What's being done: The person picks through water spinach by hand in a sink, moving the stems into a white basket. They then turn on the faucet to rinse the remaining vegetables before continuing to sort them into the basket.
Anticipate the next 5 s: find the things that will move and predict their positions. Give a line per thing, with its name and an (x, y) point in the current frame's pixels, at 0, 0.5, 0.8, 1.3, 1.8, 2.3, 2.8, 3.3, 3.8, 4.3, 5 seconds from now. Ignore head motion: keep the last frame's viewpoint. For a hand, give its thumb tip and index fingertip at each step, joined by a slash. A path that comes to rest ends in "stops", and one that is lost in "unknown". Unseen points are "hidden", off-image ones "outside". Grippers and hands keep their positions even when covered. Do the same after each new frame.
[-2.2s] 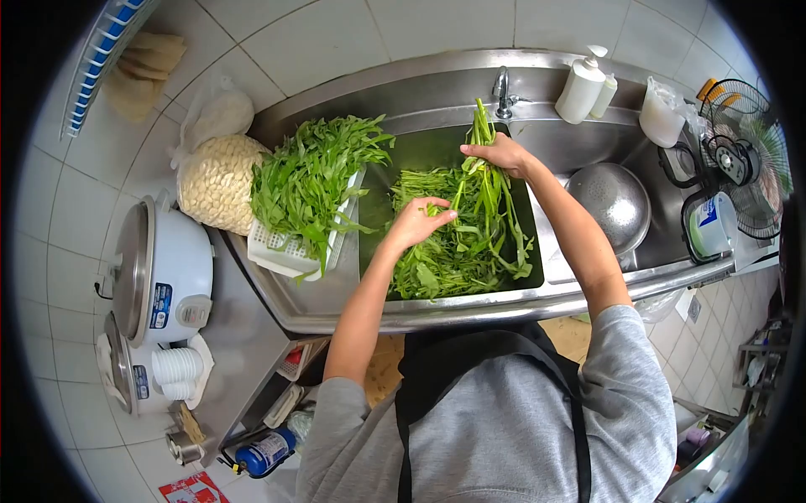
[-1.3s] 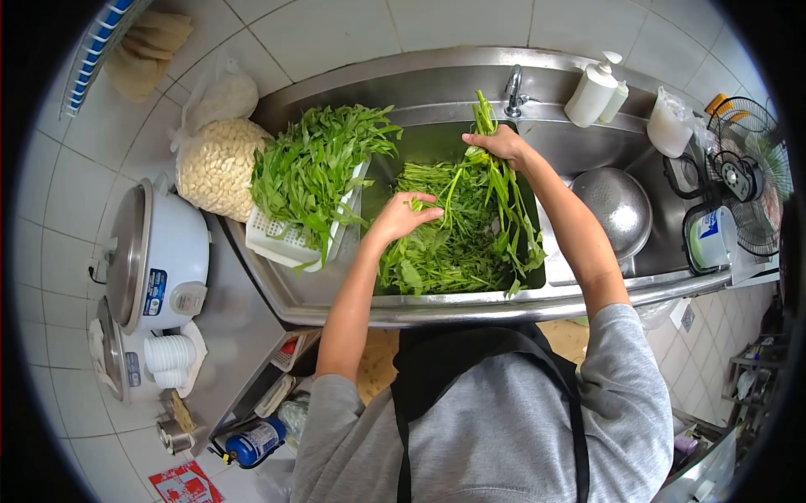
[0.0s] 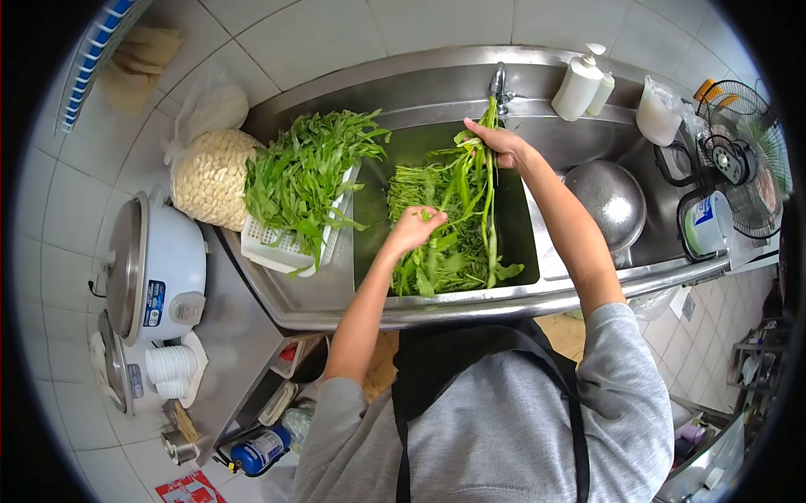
small bunch of long water spinach stalks: (482, 174) (481, 182) (482, 193) hidden hidden hidden hidden hidden hidden hidden hidden
handful of leafy water spinach sprigs: (428, 255) (420, 270) (398, 274) (386, 270) (386, 260) (399, 235) (385, 255) (384, 255) (382, 254) (384, 253) (408, 255)
single water spinach stem: hidden hidden hidden hidden (429, 185) (432, 165) (426, 196) hidden hidden hidden hidden
thick bunch of water spinach stalks: hidden hidden hidden hidden hidden hidden (446, 191) (425, 184) (437, 179) (445, 150) (439, 104)
left hand: (450, 215)/(441, 218) (455, 231)/(448, 233) (415, 228)/(410, 236) (402, 224)/(399, 234) (405, 227)/(398, 235) (410, 193)/(407, 199) (413, 232)/(404, 238) unknown
right hand: (464, 121)/(461, 137) (468, 129)/(466, 141) (444, 163)/(457, 170) (417, 226)/(426, 217) (424, 177)/(430, 177) (425, 136)/(433, 141) (421, 184)/(422, 177) (425, 173)/(425, 156) (436, 166)/(434, 155) (434, 131)/(437, 128) (430, 83)/(432, 80)

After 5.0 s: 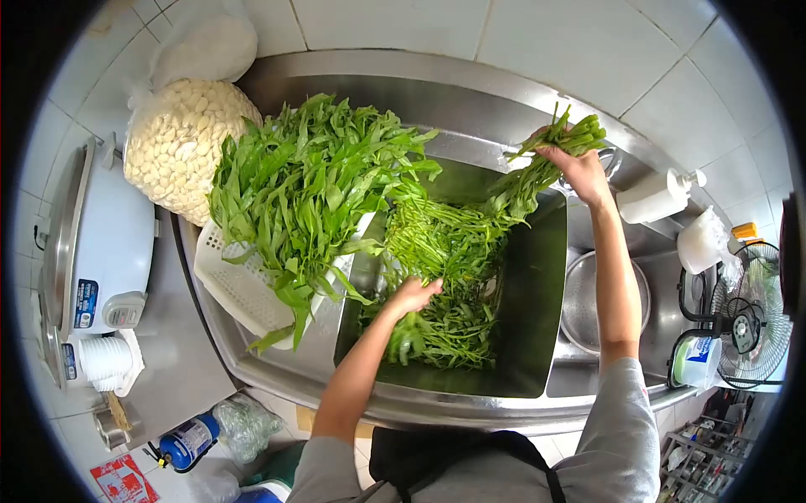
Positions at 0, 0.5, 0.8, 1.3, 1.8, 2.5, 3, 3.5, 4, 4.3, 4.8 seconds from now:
handful of leafy water spinach sprigs: (408, 327) (432, 249) (453, 258) (454, 279) (428, 326) (424, 339) (436, 340) (440, 339) (389, 338) (449, 343) (408, 336)
thick bunch of water spinach stalks: (535, 174) (601, 202) (575, 220) (547, 255) (559, 277) (554, 291) (550, 312) (539, 321) (553, 300) (539, 304) (550, 299)
left hand: (443, 278)/(439, 291) (440, 197)/(446, 203) (487, 208)/(485, 206) (506, 244)/(498, 238) (498, 295)/(482, 285) (492, 290)/(483, 282) (491, 279)/(482, 290) (505, 282)/(495, 278) (460, 316)/(442, 303) (508, 306)/(496, 298) (470, 289)/(460, 277)
right hand: (542, 142)/(541, 135) (632, 170)/(625, 160) (580, 183)/(574, 178) (545, 219)/(545, 210) (542, 204)/(542, 209) (533, 215)/(534, 222) (527, 231)/(534, 243) (515, 255)/(526, 262) (545, 239)/(545, 240) (527, 236)/(525, 235) (531, 226)/(538, 240)

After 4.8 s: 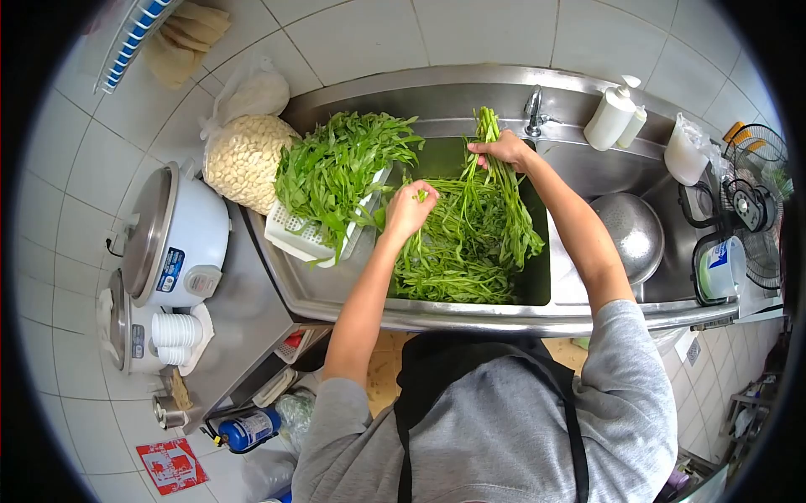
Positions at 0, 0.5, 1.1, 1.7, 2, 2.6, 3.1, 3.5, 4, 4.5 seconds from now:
handful of leafy water spinach sprigs: (405, 233) (432, 248) (419, 232) (432, 231) (431, 232) (415, 241) (417, 238) (444, 238) (431, 237) (434, 254)
thick bunch of water spinach stalks: (501, 191) (498, 194) (497, 193) (495, 191) (486, 196) (489, 201) (492, 188) (492, 188) (519, 187) (520, 191)
left hand: (437, 191)/(433, 188) (462, 201)/(458, 203) (441, 182)/(443, 180) (417, 185)/(426, 193) (450, 174)/(448, 184) (449, 194)/(441, 199) (445, 193)/(437, 196) (480, 200)/(476, 198) (472, 201)/(466, 202) (476, 214)/(471, 218)
right hand: (469, 145)/(481, 155) (467, 146)/(476, 152) (467, 152)/(477, 157) (466, 149)/(476, 157) (453, 168)/(463, 168) (460, 174)/(466, 175) (469, 155)/(470, 159) (480, 149)/(472, 150) (484, 153)/(489, 158) (486, 142)/(489, 147)

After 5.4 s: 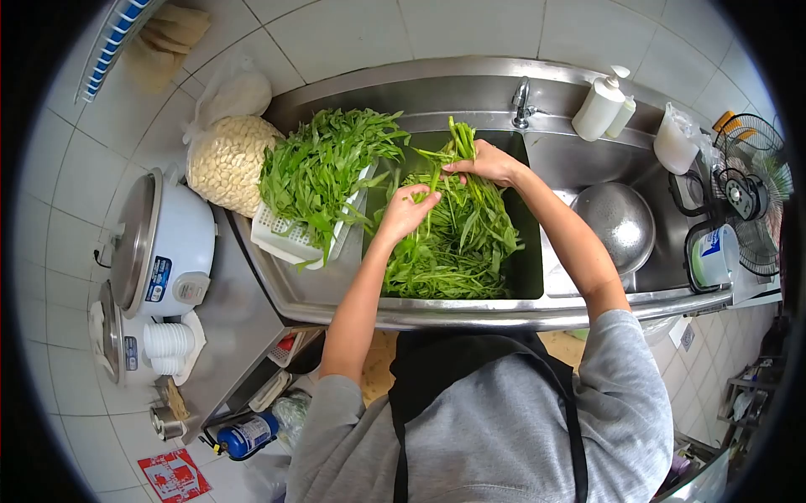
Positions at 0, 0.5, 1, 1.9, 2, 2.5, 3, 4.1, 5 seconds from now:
handful of leafy water spinach sprigs: (405, 241) (400, 263) (418, 258) (420, 252) (420, 252) (417, 239) (411, 233) (416, 249) (422, 257)
thick bunch of water spinach stalks: (479, 199) (492, 203) (497, 205) (487, 195) (487, 196) (488, 194) (455, 206) (455, 210) (460, 202)
left hand: (438, 194)/(429, 192) (444, 229)/(433, 224) (457, 214)/(458, 215) (436, 196)/(438, 204) (431, 194)/(435, 200) (409, 184)/(413, 190) (403, 174)/(402, 180) (440, 207)/(433, 203) (451, 218)/(444, 215)
right hand: (447, 166)/(448, 166) (475, 160)/(472, 166) (469, 161)/(470, 165) (455, 157)/(463, 162) (456, 157)/(462, 162) (460, 170)/(464, 169) (428, 214)/(437, 195) (423, 186)/(429, 184) (437, 162)/(441, 171)

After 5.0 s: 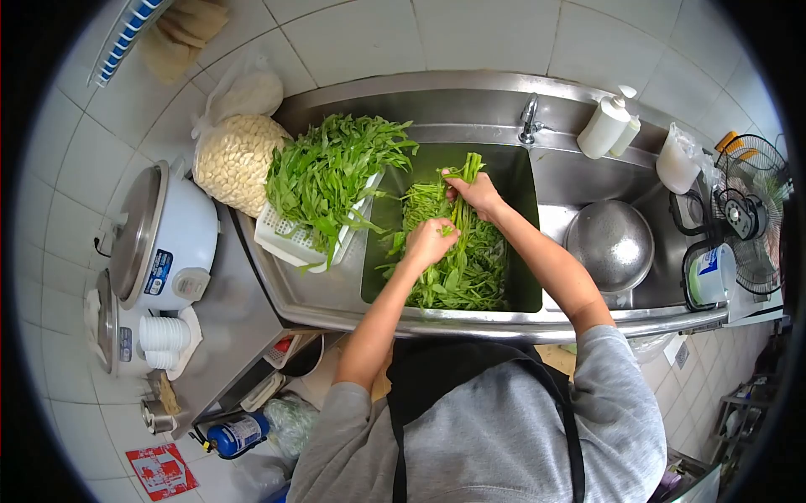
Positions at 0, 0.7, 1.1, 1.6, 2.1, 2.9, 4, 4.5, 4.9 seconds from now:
handful of leafy water spinach sprigs: (426, 267) (397, 276) (400, 277) (404, 270) (406, 264) (401, 252) (440, 267) (447, 271) (416, 276)
thick bunch of water spinach stalks: (466, 214) (475, 209) (475, 209) (477, 205) (475, 206) (469, 202) (488, 196) (497, 196) (502, 194)
left hand: (456, 229)/(449, 226) (427, 229)/(428, 235) (422, 229)/(424, 233) (420, 223)/(428, 227) (429, 210)/(436, 213) (413, 199)/(411, 201) (483, 235)/(474, 228) (485, 245)/(480, 236) (452, 255)/(451, 247)
right hand: (446, 173)/(448, 183) (434, 178)/(441, 183) (432, 170)/(445, 182) (434, 164)/(445, 177) (431, 164)/(442, 176) (422, 172)/(431, 177) (481, 140)/(479, 153) (504, 138)/(501, 150) (521, 132)/(518, 145)

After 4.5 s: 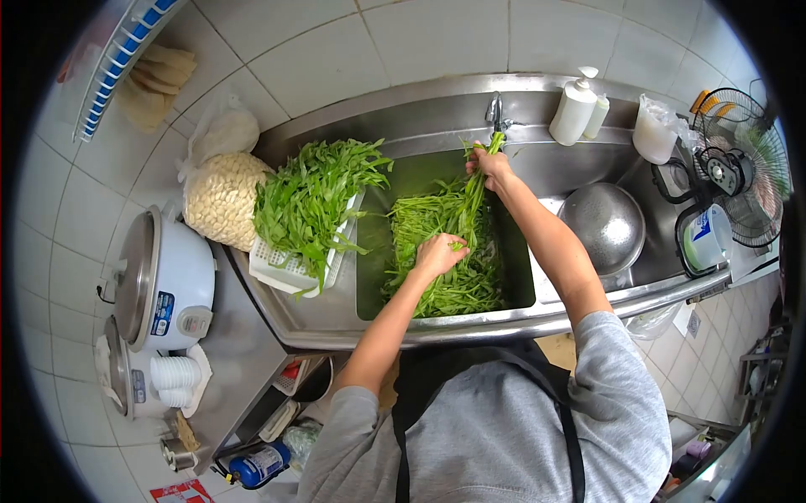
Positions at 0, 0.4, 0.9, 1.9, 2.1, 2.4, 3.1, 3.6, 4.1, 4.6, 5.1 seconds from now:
handful of leafy water spinach sprigs: (435, 279) (406, 288) (428, 263) (419, 265) (419, 267) (417, 267) (416, 261) (405, 256) (374, 286) (427, 271) (434, 268)
thick bunch of water spinach stalks: (474, 199) (478, 196) (469, 188) (486, 199) (489, 200) (492, 201) (485, 201) (457, 215) (490, 202) (487, 194) (476, 195)
left hand: (468, 248)/(462, 240) (437, 263)/(436, 255) (459, 222)/(453, 219) (448, 218)/(447, 223) (440, 219)/(443, 227) (436, 215)/(440, 225) (400, 211)/(408, 221) (427, 214)/(416, 210) (414, 258)/(405, 254) (461, 235)/(457, 231) (454, 229)/(454, 228)
right hand: (471, 141)/(471, 153) (488, 131)/(487, 145) (467, 135)/(467, 145) (445, 150)/(468, 164) (445, 153)/(469, 166) (446, 153)/(467, 167) (448, 142)/(462, 159) (419, 189)/(431, 193) (468, 154)/(469, 175) (471, 154)/(482, 176) (459, 148)/(474, 172)

